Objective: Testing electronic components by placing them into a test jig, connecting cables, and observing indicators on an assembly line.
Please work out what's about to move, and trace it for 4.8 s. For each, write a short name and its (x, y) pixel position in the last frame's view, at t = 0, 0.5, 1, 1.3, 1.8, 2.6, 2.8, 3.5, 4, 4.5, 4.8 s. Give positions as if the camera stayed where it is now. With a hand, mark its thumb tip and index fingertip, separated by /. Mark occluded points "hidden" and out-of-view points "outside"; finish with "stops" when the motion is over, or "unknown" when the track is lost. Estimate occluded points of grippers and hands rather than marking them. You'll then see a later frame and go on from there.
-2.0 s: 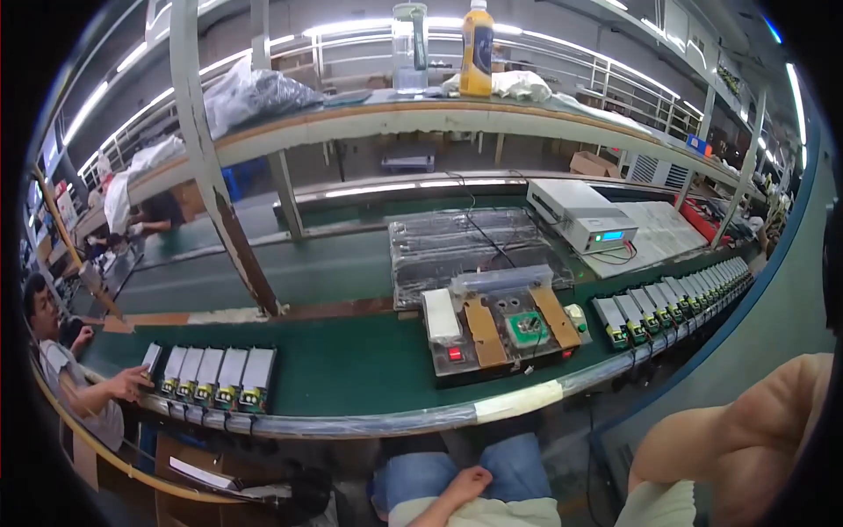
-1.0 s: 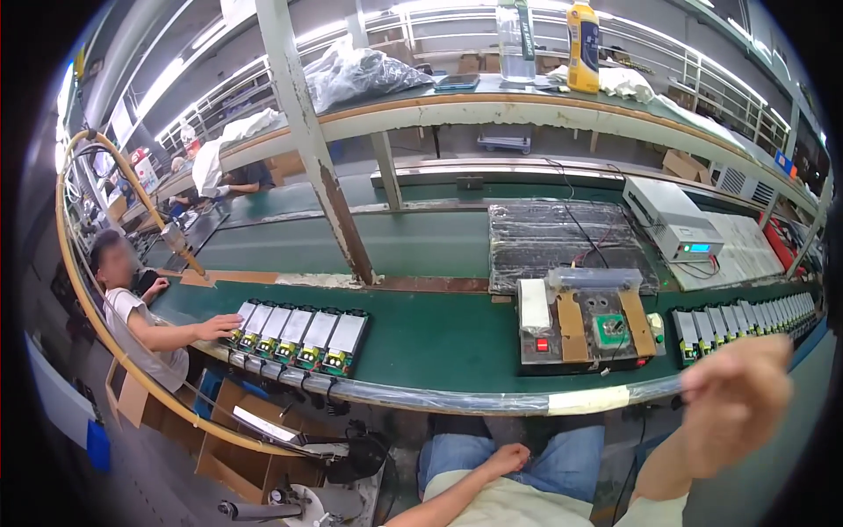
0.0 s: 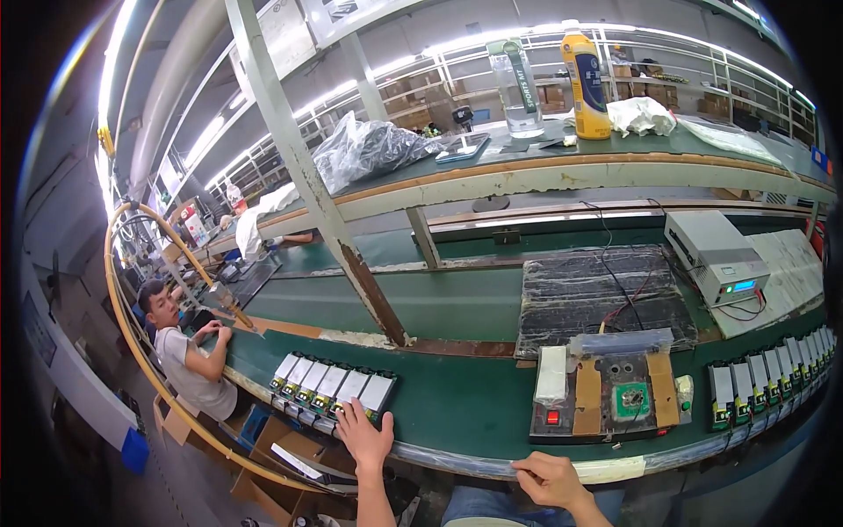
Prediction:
power supply board with cord: (375, 394) (415, 404) (475, 410) (471, 409) (479, 407) (483, 409) (480, 410) (477, 409) (472, 413) (463, 404) (507, 424)
power supply board with cord: (350, 389) (374, 400) stops
clear plastic bag of black parts: (365, 150) (365, 150) (365, 150) (365, 150) (365, 150) (365, 150) (365, 150) (350, 152) (334, 159) (375, 154) (375, 154)
small black piece: hidden hidden hidden hidden (376, 145) (372, 113) (372, 110) hidden hidden hidden hidden
left hand: (387, 418)/(350, 401) (419, 431)/(387, 408) (486, 438)/(455, 401) (484, 434)/(448, 404) (490, 432)/(458, 407) (493, 436)/(462, 410) (492, 436)/(459, 409) (491, 436)/(458, 408) (484, 438)/(453, 411) (467, 430)/(441, 393) (505, 455)/(496, 404)
right hand: (517, 474)/(515, 468) (519, 473)/(515, 468) (516, 472)/(512, 465) (428, 337)/(410, 328) (388, 148)/(377, 146) (376, 115)/(378, 113) (373, 112)/(375, 111) (354, 180)/(357, 166) (329, 144)/(328, 121) (610, 459)/(616, 443) (689, 448)/(693, 438)

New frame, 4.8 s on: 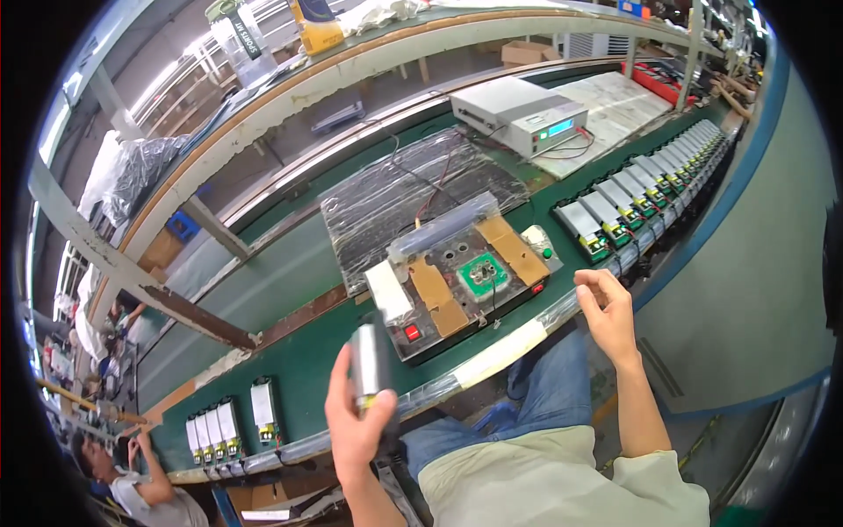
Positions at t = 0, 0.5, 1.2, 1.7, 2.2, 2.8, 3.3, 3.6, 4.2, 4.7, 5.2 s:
power supply board with cord: (370, 362) (426, 289) (433, 291) stops
thin black test lead with connector: hidden (495, 311) (495, 311) (495, 311) (495, 311) (495, 311) (495, 311) (496, 311) (503, 311) (507, 304) (514, 302)
left hand: (388, 393)/(350, 349) (453, 310)/(400, 283) (459, 317)/(403, 283) (449, 340)/(394, 307) (453, 344)/(397, 310) (453, 379)/(433, 367) (461, 390)/(474, 383) (467, 413)/(467, 404) (506, 351)/(500, 343) (515, 338)/(510, 341) (528, 328)/(523, 334)
right hand: (577, 288)/(575, 277) (443, 257)/(436, 240) (409, 257)/(406, 239) (408, 257)/(406, 238) (407, 259)/(405, 241) (447, 247)/(440, 217) (514, 338)/(511, 325) (499, 320)/(497, 312) (508, 318)/(497, 319) (511, 314)/(503, 315) (518, 310)/(512, 311)

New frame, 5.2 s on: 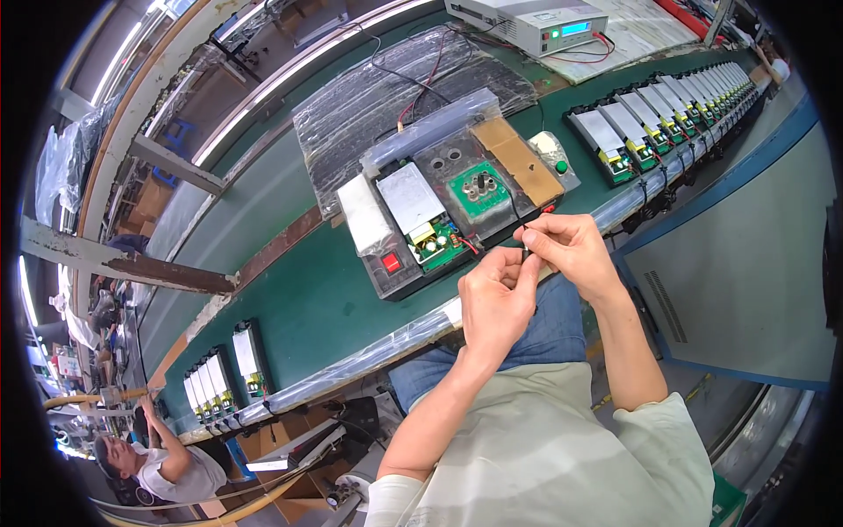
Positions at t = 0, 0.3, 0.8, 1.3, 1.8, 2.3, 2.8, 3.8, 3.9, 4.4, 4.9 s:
row of power supply boards: (663, 113) (663, 113) (663, 113) (673, 111) (684, 103) (695, 97) stops
left hand: (536, 257)/(529, 264) (540, 258)/(529, 252) (404, 296)/(385, 278) (340, 296)/(329, 280) (339, 301)/(335, 288) (364, 299)/(350, 281) (400, 301)/(369, 271) (412, 290)/(376, 262) (409, 292)/(373, 264) (401, 294)/(372, 267) (402, 295)/(373, 268)
right hand: (525, 235)/(517, 234) (543, 216)/(533, 209) (595, 183)/(583, 154) (599, 172)/(623, 137) (621, 157)/(636, 126) (589, 175)/(600, 144) (594, 189)/(592, 174) (587, 183)/(573, 173) (585, 186)/(573, 175) stops

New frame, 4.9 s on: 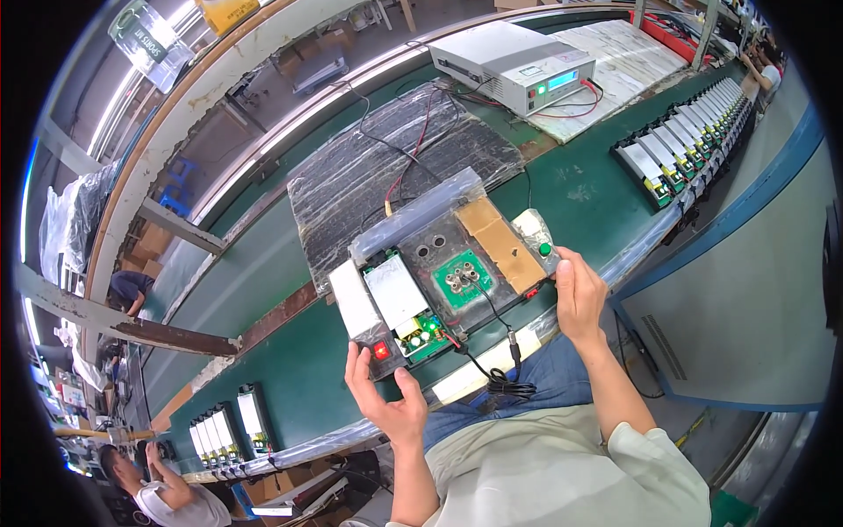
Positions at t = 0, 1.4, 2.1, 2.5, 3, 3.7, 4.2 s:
power supply board with cord: (402, 306) (402, 306) (402, 306) (402, 306) (400, 297) (599, 212) (619, 177)
left hand: (393, 373)/(365, 350) (443, 395)/(434, 377) (513, 351)/(505, 322) (413, 389)/(399, 364) (374, 365)/(357, 341) (373, 364)/(355, 345) (289, 399)/(255, 398)
right hand: (564, 261)/(556, 253) (563, 288)/(557, 272) (504, 316)/(500, 309) (496, 331)/(502, 297) (405, 352)/(394, 300) (608, 242)/(612, 201) (636, 204)/(632, 181)

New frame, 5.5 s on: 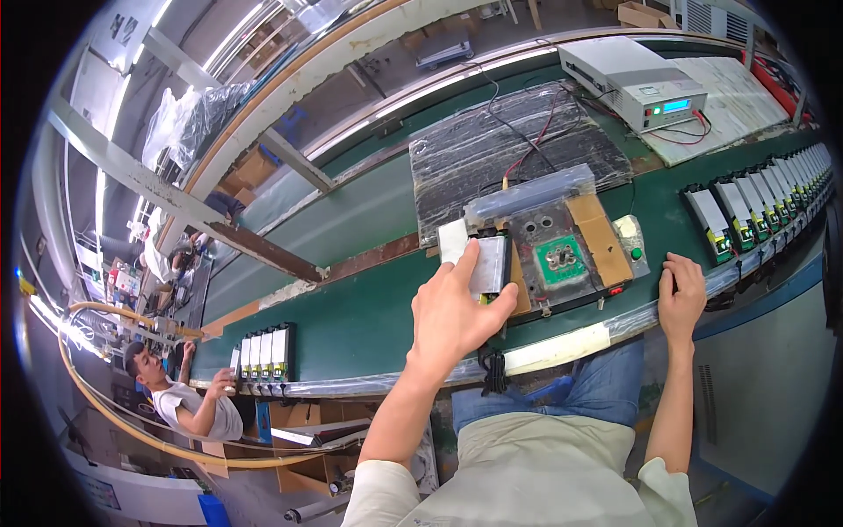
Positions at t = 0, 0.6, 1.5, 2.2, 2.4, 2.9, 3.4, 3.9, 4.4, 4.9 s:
thin black test lead with connector: (595, 292) (595, 292) (595, 292) (595, 292) (595, 292) (582, 298) (565, 301) (576, 307) (585, 300) (589, 276)
left hand: (509, 296)/(466, 243) (514, 290)/(467, 245) (517, 314)/(453, 277) (515, 414)/(504, 395) (514, 412)/(514, 399) (505, 378)/(502, 367) (550, 343)/(550, 321) (568, 350)/(563, 337) (587, 335)/(579, 329) (584, 344)/(579, 328)
right hand: (669, 270)/(668, 265) (669, 266)/(669, 259) (486, 209)/(500, 197) (643, 302)/(639, 289) (627, 305)/(626, 290) (587, 299)/(584, 289) (565, 316)/(566, 313) (573, 314)/(575, 315) (583, 308)/(585, 308) (587, 283)/(595, 278)

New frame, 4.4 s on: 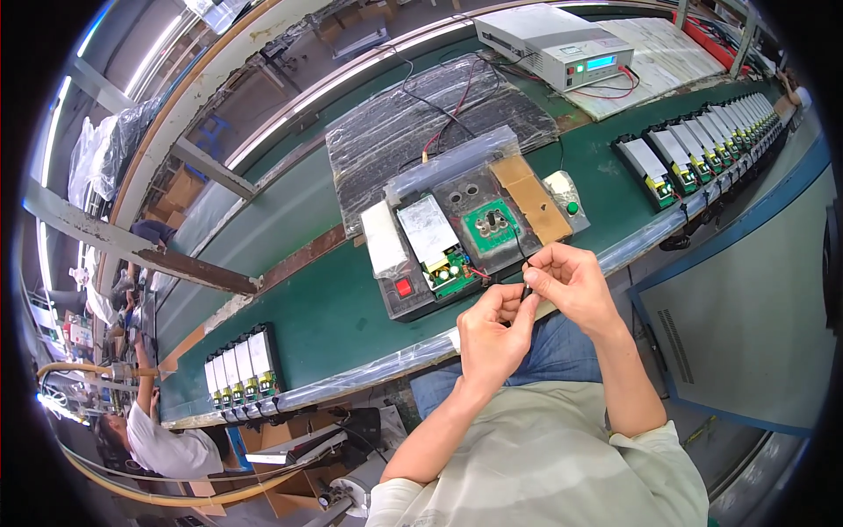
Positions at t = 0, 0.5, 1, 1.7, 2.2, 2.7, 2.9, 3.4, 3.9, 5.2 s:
thin black test lead with connector: (524, 263) (525, 238) (503, 220) (509, 212) (510, 217) (511, 235) (525, 252) stops
left hand: (533, 299)/(525, 295) (532, 309)/(524, 293) (373, 309)/(374, 303) (380, 305)/(381, 297) (380, 304)/(382, 298) (381, 305)/(383, 299) (381, 305)/(383, 299) (377, 304)/(379, 299) (378, 307)/(380, 320) (401, 315)/(380, 287)
right hand: (524, 273)/(526, 271) (524, 245)/(532, 240) (511, 215)/(514, 209) (516, 216)/(519, 214) (516, 217)/(522, 220) (515, 239)/(516, 233) (552, 225)/(555, 208) (592, 198)/(595, 181) (600, 207)/(590, 197) (610, 223)/(597, 214)

